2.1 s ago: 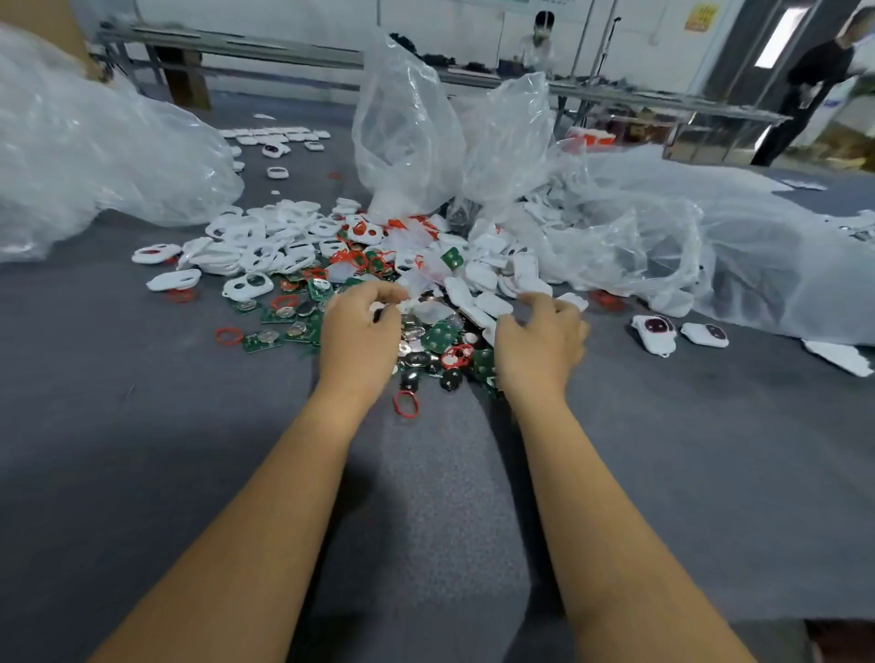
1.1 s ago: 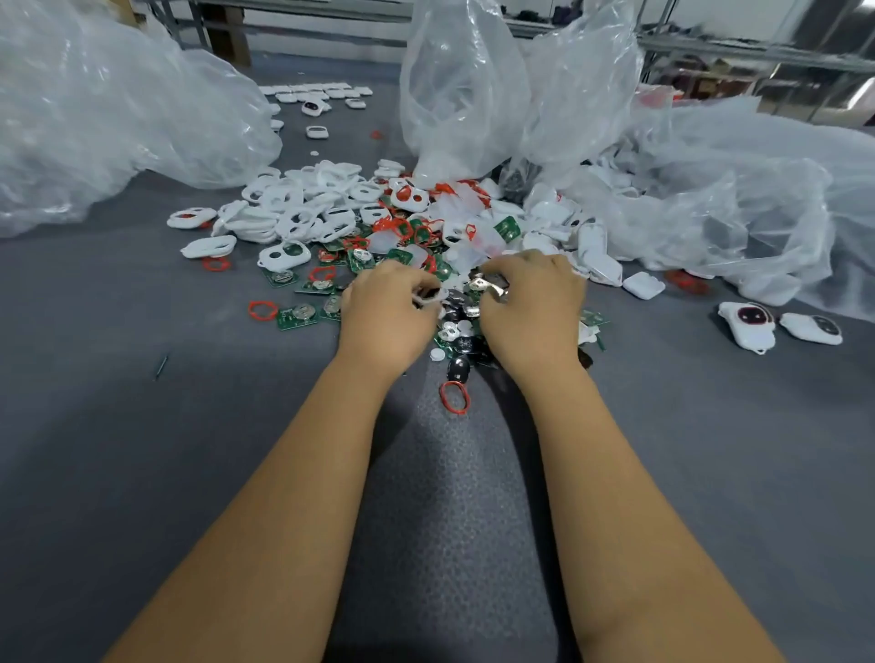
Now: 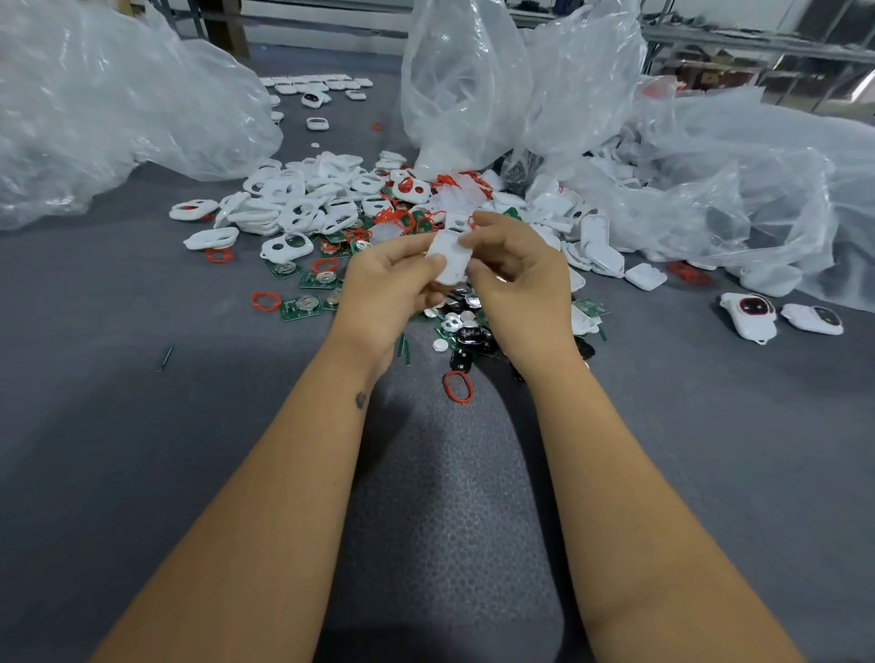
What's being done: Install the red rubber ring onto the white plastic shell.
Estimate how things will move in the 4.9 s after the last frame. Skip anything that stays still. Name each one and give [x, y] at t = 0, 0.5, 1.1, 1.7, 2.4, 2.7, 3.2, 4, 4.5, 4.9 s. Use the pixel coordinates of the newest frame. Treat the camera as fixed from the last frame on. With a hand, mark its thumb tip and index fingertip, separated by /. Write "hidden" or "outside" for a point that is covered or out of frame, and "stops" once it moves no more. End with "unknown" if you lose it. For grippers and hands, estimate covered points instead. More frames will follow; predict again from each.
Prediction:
white plastic front shell: [286, 247] [286, 247] [258, 235] [229, 221] [413, 250] [430, 244] [428, 247] [427, 255] [415, 257] [421, 249]
red rubber ring: [267, 301] [267, 301] hidden hidden [420, 254] [443, 237] [437, 239] [447, 248] [451, 244] [447, 251]
white back cover: [448, 257] [480, 301] [462, 306] [443, 311] stops
left hand: [437, 259]/[446, 239] [366, 237]/[382, 212] [302, 233]/[308, 229] [201, 213]/[231, 214] [404, 233]/[424, 229] [420, 248]/[433, 231] [435, 245]/[437, 232] [427, 252]/[440, 225] [430, 261]/[439, 236] [416, 260]/[427, 235]
right hand: [478, 272]/[461, 243] [522, 271]/[521, 242] [429, 285]/[413, 278] [262, 311]/[251, 291] [468, 233]/[448, 241] [462, 241]/[443, 244] [447, 253]/[446, 238] [442, 265]/[449, 225] [445, 254]/[448, 230] [451, 249]/[447, 243]

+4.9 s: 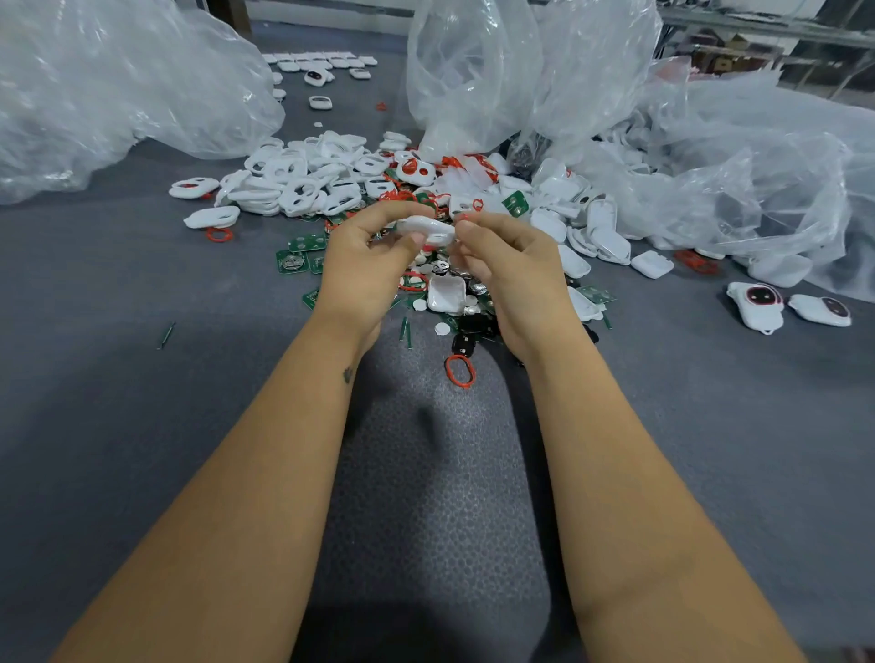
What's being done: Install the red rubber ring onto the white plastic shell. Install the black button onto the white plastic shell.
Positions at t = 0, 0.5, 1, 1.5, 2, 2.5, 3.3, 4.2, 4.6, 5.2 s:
white plastic front shell: [425, 230] [432, 233] [434, 240] [427, 231] [422, 231] [456, 242] [407, 218] [385, 215] [420, 220] [418, 236]
red rubber ring: [451, 232] [445, 240] [449, 250] [449, 243] [438, 242] [472, 251] [423, 225] [398, 222] [430, 231] [415, 248]
black oval button: hidden hidden hidden hidden hidden hidden hidden [484, 331] [484, 321] [465, 232]
left hand: [419, 242]/[431, 216] [424, 234]/[434, 232] [428, 235]/[440, 239] [440, 243]/[446, 238] [427, 236]/[440, 224] [453, 255]/[461, 234] [427, 240]/[423, 213] [393, 224]/[390, 192] [420, 226]/[428, 214] [405, 231]/[416, 223]
right hand: [456, 231]/[451, 224] [448, 254]/[451, 211] [449, 254]/[453, 246] [445, 252]/[448, 229] [448, 244]/[446, 219] [468, 254]/[477, 224] [447, 244]/[436, 232] [466, 302]/[467, 309] [465, 302]/[468, 303] [466, 258]/[477, 227]

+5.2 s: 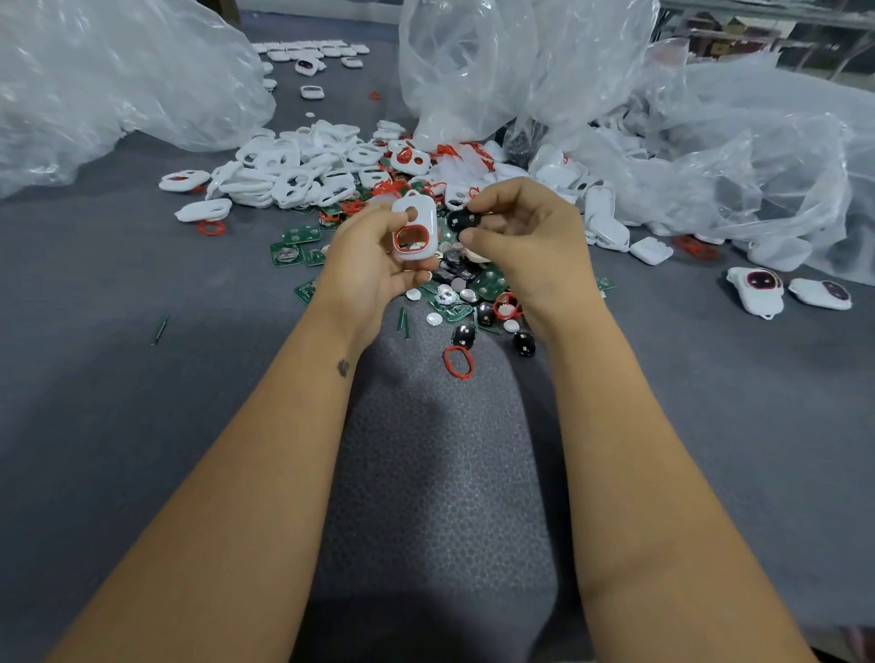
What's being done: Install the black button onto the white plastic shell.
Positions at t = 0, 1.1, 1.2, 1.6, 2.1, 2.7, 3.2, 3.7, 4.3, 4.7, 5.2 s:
white plastic front shell: [414, 226] [439, 208] [440, 209] [442, 219] [438, 209] [422, 212] [382, 203] [397, 210] [427, 231] [441, 237] [446, 241]
red rubber ring: [412, 238] [444, 224] [447, 224] [449, 230] [444, 219] hidden hidden hidden hidden hidden hidden
black oval button: [462, 220] [445, 226] [448, 226] [450, 230] [444, 219] [431, 223] [393, 207] [404, 220] [427, 245] [441, 250] [450, 254]
small white round button: hidden hidden hidden hidden hidden hidden hidden [456, 288] [467, 219] [469, 214] [454, 228]
left hand: [401, 221]/[412, 211] [441, 231]/[436, 193] [446, 239]/[446, 204] [437, 216]/[450, 224] [424, 202]/[435, 195] [431, 224]/[445, 225] [396, 213]/[403, 207] [406, 222]/[417, 214] [431, 248]/[448, 231] [444, 251]/[463, 232] [451, 254]/[470, 235]
right hand: [464, 246]/[474, 214] [459, 223]/[466, 194] [461, 225]/[470, 191] [462, 223]/[466, 195] [457, 215]/[477, 174] [450, 251]/[444, 184] [484, 261]/[458, 253] [461, 284]/[447, 282] [472, 226]/[466, 217] [478, 218]/[475, 210] [462, 231]/[453, 227]

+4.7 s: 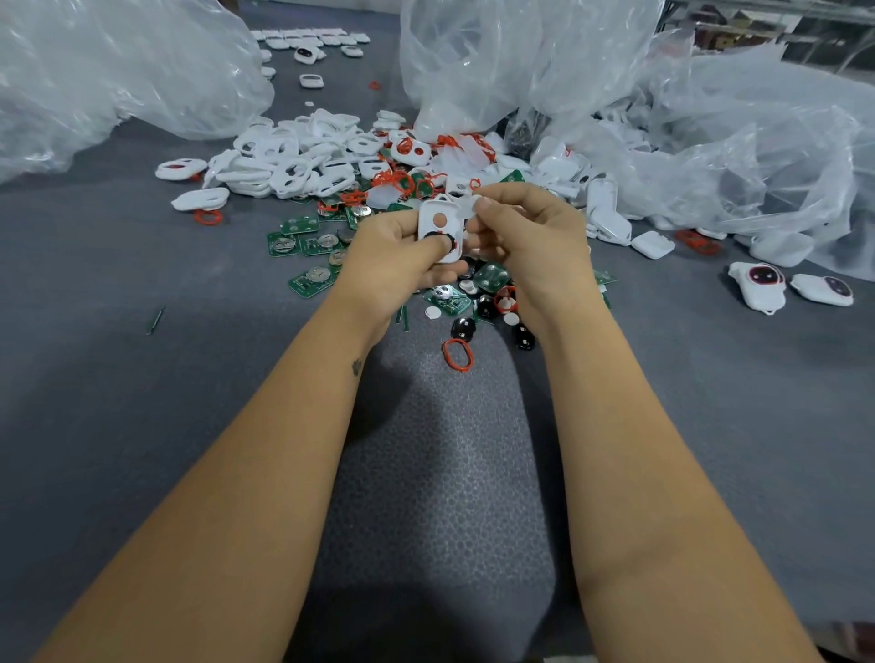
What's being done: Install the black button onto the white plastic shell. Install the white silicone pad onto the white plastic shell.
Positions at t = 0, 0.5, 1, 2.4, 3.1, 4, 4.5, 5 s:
white plastic front shell: [440, 228] [445, 232] [445, 234] [411, 221] [389, 215] [397, 219] [411, 223] [420, 225]
black oval button: [440, 242] [449, 246] [449, 249] [418, 235] [395, 226] [404, 232] [416, 236] [422, 237]
small white round button: [469, 205] [453, 220] [445, 228] [405, 210] [383, 205] [392, 207] [407, 212] [418, 214]
left hand: [443, 243]/[463, 223] [450, 246]/[470, 226] [451, 252]/[474, 233] [414, 217]/[426, 211] [391, 210]/[404, 202] [397, 219]/[418, 209] [409, 219]/[426, 213] [422, 215]/[434, 214]
right hand: [478, 210]/[475, 200] [462, 222]/[453, 218] [455, 227]/[448, 225] [507, 230]/[501, 207] [530, 232]/[518, 223] [459, 223]/[475, 203] [468, 219]/[479, 194] [466, 213]/[468, 213]

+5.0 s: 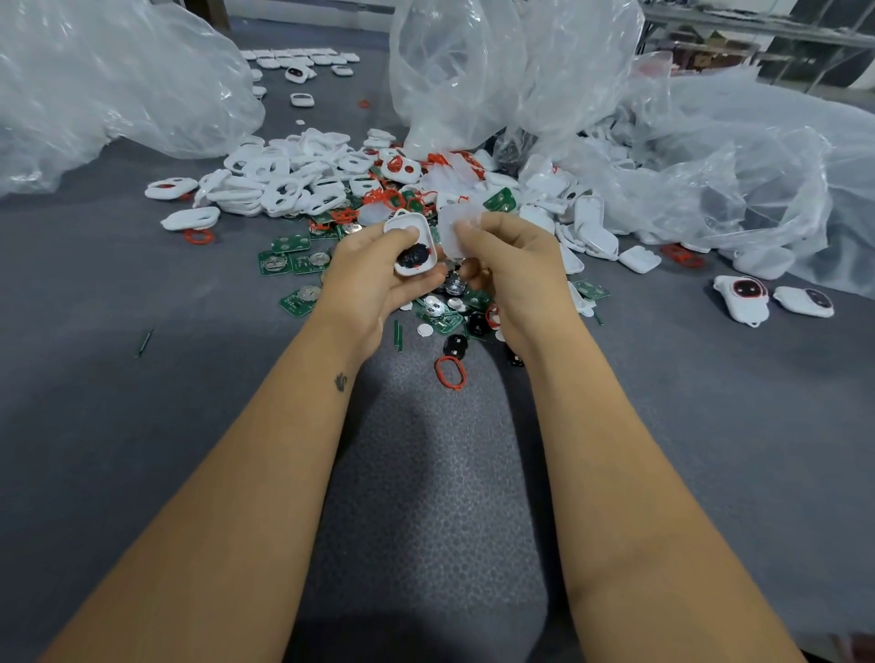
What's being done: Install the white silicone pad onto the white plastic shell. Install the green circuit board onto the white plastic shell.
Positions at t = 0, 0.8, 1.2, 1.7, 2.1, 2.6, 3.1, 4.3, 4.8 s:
white plastic front shell: [410, 243] [409, 240] [413, 242] [434, 256] [436, 255] [437, 259] [417, 251] [327, 225] [375, 232]
black oval button: [413, 256] [412, 255] [411, 255] [425, 261] [436, 266] [436, 270] hidden hidden hidden
translucent white silicone pad: [457, 230] [442, 256] [443, 237] [434, 256] [436, 257] [437, 261] [419, 252] [329, 226] [376, 233]
left hand: [412, 234]/[425, 233] [429, 255]/[429, 236] [406, 232]/[425, 229] [417, 245]/[444, 240] [418, 238]/[440, 239] [420, 238]/[445, 242] [421, 250]/[431, 238] [334, 230]/[340, 214] [378, 232]/[389, 217]
right hand: [456, 232]/[458, 233] [447, 254]/[469, 208] [459, 241]/[457, 237] [445, 251]/[441, 238] [453, 244]/[450, 235] [460, 243]/[453, 234] [465, 235]/[452, 232] [399, 244]/[368, 217] [437, 249]/[423, 230]

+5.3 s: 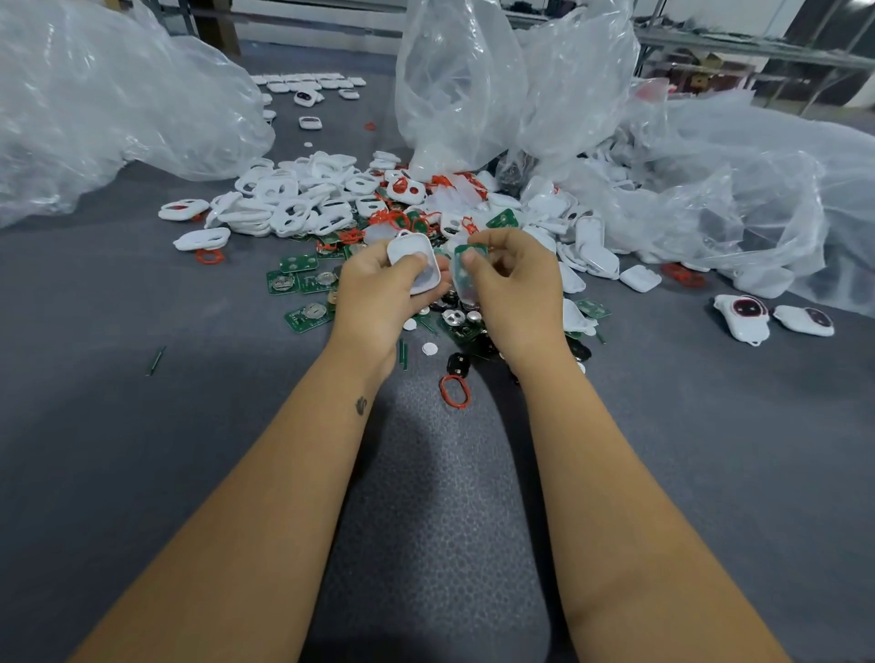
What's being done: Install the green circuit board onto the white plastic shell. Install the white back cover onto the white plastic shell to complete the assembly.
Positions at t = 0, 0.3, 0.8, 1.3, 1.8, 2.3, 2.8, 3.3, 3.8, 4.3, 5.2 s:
white plastic front shell: [413, 261] [405, 260] [412, 256] [406, 257] [422, 262] [429, 263] [423, 255] [433, 260] [410, 258] [417, 263] [407, 259]
green circuit board: [469, 265] [444, 251] [453, 250] [443, 253] [434, 265] [437, 265] [427, 257] [437, 260] [414, 258] [423, 264] [405, 252]
translucent white silicone pad: [463, 278] [431, 273] [425, 284] [444, 338] stops
white back cover: [574, 317] [574, 317] [574, 317] [574, 317] [574, 317] [574, 317] [574, 317] [574, 317] [531, 291] [486, 264] [440, 261]
left hand: [417, 262]/[431, 250] [411, 263]/[425, 249] [420, 262]/[432, 246] [412, 251]/[408, 236] [412, 252]/[431, 248] [414, 257]/[437, 247] [424, 257]/[432, 235] [433, 261]/[444, 248] [410, 259]/[418, 250] [415, 263]/[425, 252] [406, 260]/[416, 249]
right hand: [468, 253]/[465, 241] [460, 246]/[440, 221] [444, 261]/[455, 236] [439, 266]/[448, 239] [434, 278]/[437, 257] [436, 276]/[439, 257] [457, 253]/[447, 234] [455, 257]/[450, 254] [536, 299]/[552, 284] [499, 258]/[488, 222] [449, 273]/[444, 239]

